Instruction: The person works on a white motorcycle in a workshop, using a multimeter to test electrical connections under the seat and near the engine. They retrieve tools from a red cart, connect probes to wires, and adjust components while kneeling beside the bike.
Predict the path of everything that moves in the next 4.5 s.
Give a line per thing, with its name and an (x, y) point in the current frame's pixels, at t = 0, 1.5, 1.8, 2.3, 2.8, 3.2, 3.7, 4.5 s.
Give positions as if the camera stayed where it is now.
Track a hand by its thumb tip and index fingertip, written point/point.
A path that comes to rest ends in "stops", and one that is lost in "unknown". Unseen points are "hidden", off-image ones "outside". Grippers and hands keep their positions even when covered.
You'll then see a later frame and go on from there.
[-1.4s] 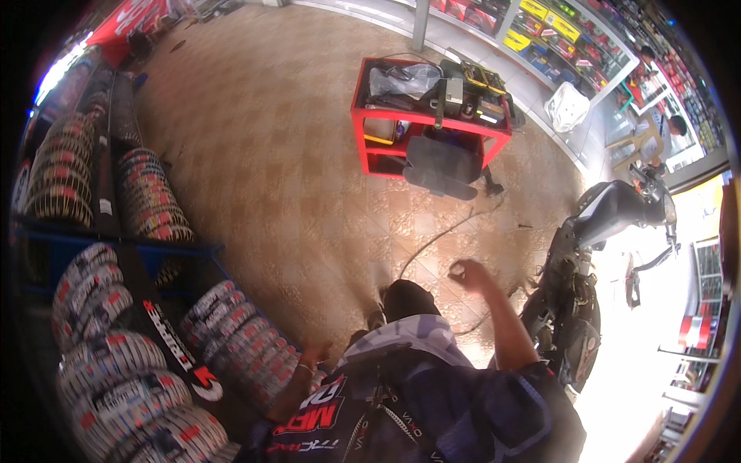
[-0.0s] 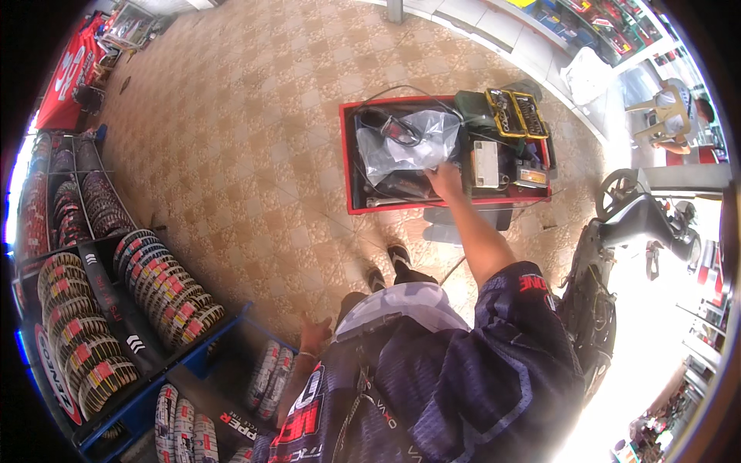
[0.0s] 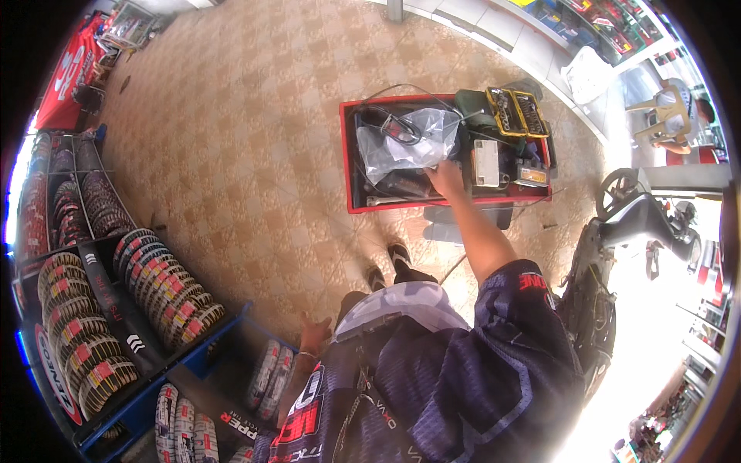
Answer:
ratchet wrench with grey and yellow handle: hidden (389, 347) (402, 375) (467, 452) outside outside outside (598, 442)
left hand: (330, 323)/(303, 312) (387, 353)/(389, 338) (398, 384)/(400, 375) (461, 458)/(465, 450) outside outside outside (595, 446)/(597, 442)
right hand: (427, 173)/(437, 176) (395, 365)/(389, 351) (428, 396)/(433, 383) outside outside outside outside (601, 448)/(604, 447)

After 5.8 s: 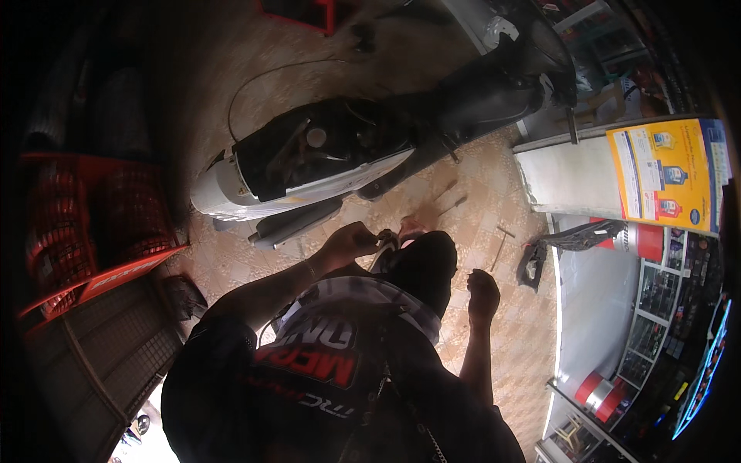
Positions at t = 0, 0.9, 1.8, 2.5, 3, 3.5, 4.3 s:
left hand: (376, 250)/(370, 241) (400, 206)/(396, 206) (391, 217)/(385, 211) (393, 213)/(387, 208) (392, 217)/(385, 214) (395, 221)/(388, 217) (396, 222)/(389, 218)
right hand: (470, 279)/(472, 272) (393, 127)/(390, 125) (386, 127)/(375, 127) (380, 128)/(375, 126) (374, 124)/(374, 120) (367, 123)/(374, 117) (368, 126)/(374, 118)

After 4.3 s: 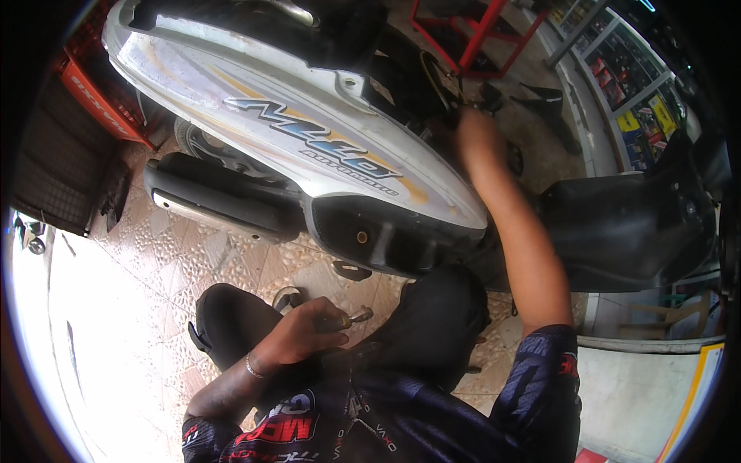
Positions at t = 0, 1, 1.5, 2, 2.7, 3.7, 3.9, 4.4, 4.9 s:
ratchet wrench with grey and yellow handle: (343, 322) (346, 325) (348, 321) (349, 322) (350, 322) (349, 314) (345, 304) (332, 287) (333, 287)
small metal socket: hidden hidden hidden hidden hidden (502, 138) (429, 247) (357, 270) (358, 266)
left hand: (346, 340)/(342, 323) (348, 343)/(344, 324) (349, 340)/(345, 322) (350, 341)/(345, 322) (352, 342)/(346, 322) (351, 330)/(342, 315) (351, 320)/(343, 305) (345, 305)/(333, 287) (348, 302)/(335, 281)
right hand: (434, 122)/(452, 125) (466, 101)/(467, 101) (460, 117)/(450, 104) (463, 115)/(450, 103) (459, 117)/(448, 101) (499, 145)/(496, 123) (431, 254)/(423, 231) (373, 276)/(367, 266) (374, 272)/(365, 266)

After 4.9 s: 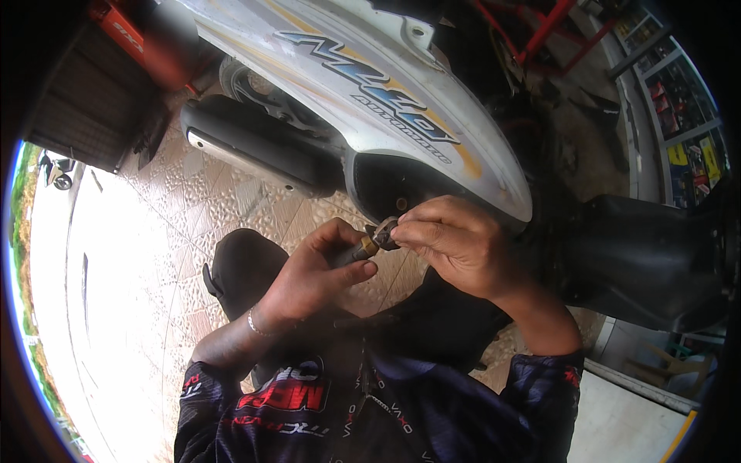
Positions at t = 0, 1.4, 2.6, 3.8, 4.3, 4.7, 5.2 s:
ratchet wrench with grey and yellow handle: (361, 250) (389, 261) hidden hidden hidden hidden hidden
left hand: (375, 269)/(364, 245) (394, 287)/(387, 246) (411, 284)/(414, 233) (416, 284)/(415, 234) stops
right hand: (409, 242)/(401, 234) (424, 264)/(410, 213) (523, 107)/(511, 81) (525, 103)/(513, 90) (531, 105)/(510, 88) (539, 99)/(514, 82) (526, 101)/(511, 83)

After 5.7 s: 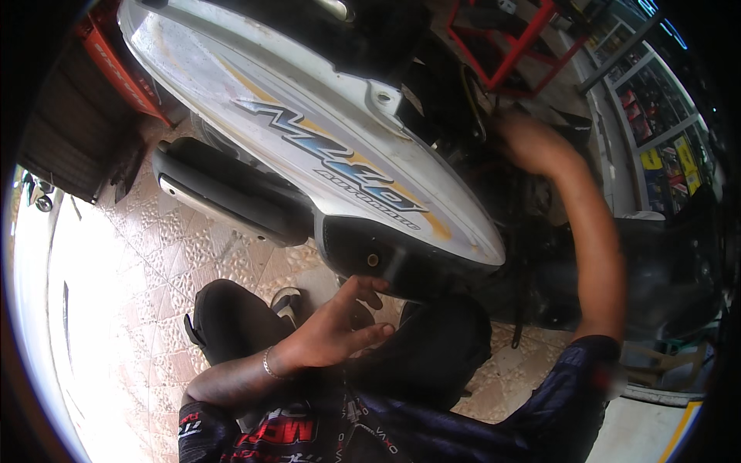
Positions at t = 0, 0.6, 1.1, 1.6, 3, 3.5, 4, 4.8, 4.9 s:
ratchet wrench with grey and yellow handle: hidden hidden hidden hidden hidden hidden (552, 148) (425, 298) (427, 294)
left hand: (390, 332)/(384, 284) (389, 331)/(382, 284) (389, 333)/(380, 282) (388, 331)/(377, 278) (389, 331)/(377, 278) (387, 335)/(377, 279) (390, 331)/(377, 262) (412, 326)/(406, 282) (413, 320)/(406, 279)
right hand: (496, 139)/(484, 123) (498, 135)/(482, 123) (505, 137)/(486, 124) (504, 139)/(483, 121) (492, 141)/(478, 122) (501, 118)/(492, 104) (600, 100)/(552, 82) (471, 299)/(484, 276) (476, 295)/(482, 273)

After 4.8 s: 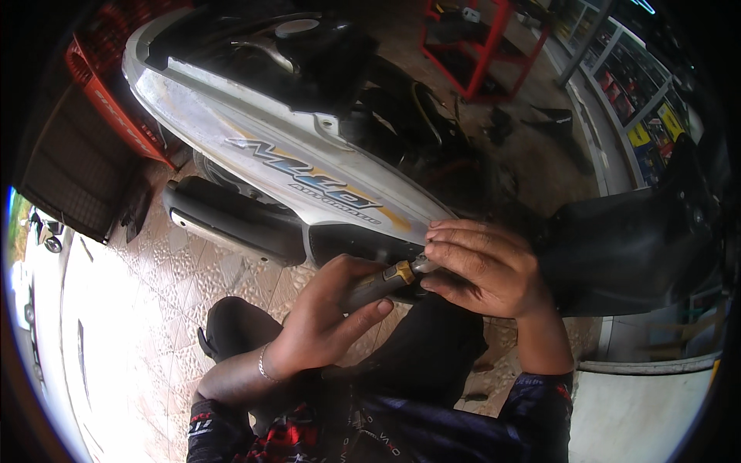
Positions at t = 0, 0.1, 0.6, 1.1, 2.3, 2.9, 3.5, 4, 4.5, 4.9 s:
ratchet wrench with grey and yellow handle: (391, 279) (396, 278) (420, 193) hidden hidden hidden hidden hidden hidden hidden
left hand: (386, 308)/(379, 272) (388, 304)/(380, 270) (407, 274)/(388, 215) (395, 278)/(385, 224) (391, 295)/(388, 244) (392, 287)/(389, 239) stops
right hand: (432, 275)/(433, 250) (439, 274)/(437, 251) (454, 202)/(455, 176) (432, 149)/(435, 144) (439, 154)/(442, 143) (454, 156)/(438, 142) (441, 143)/(441, 143) (432, 141)/(440, 134) (444, 155)/(431, 141) (436, 142)/(443, 138)

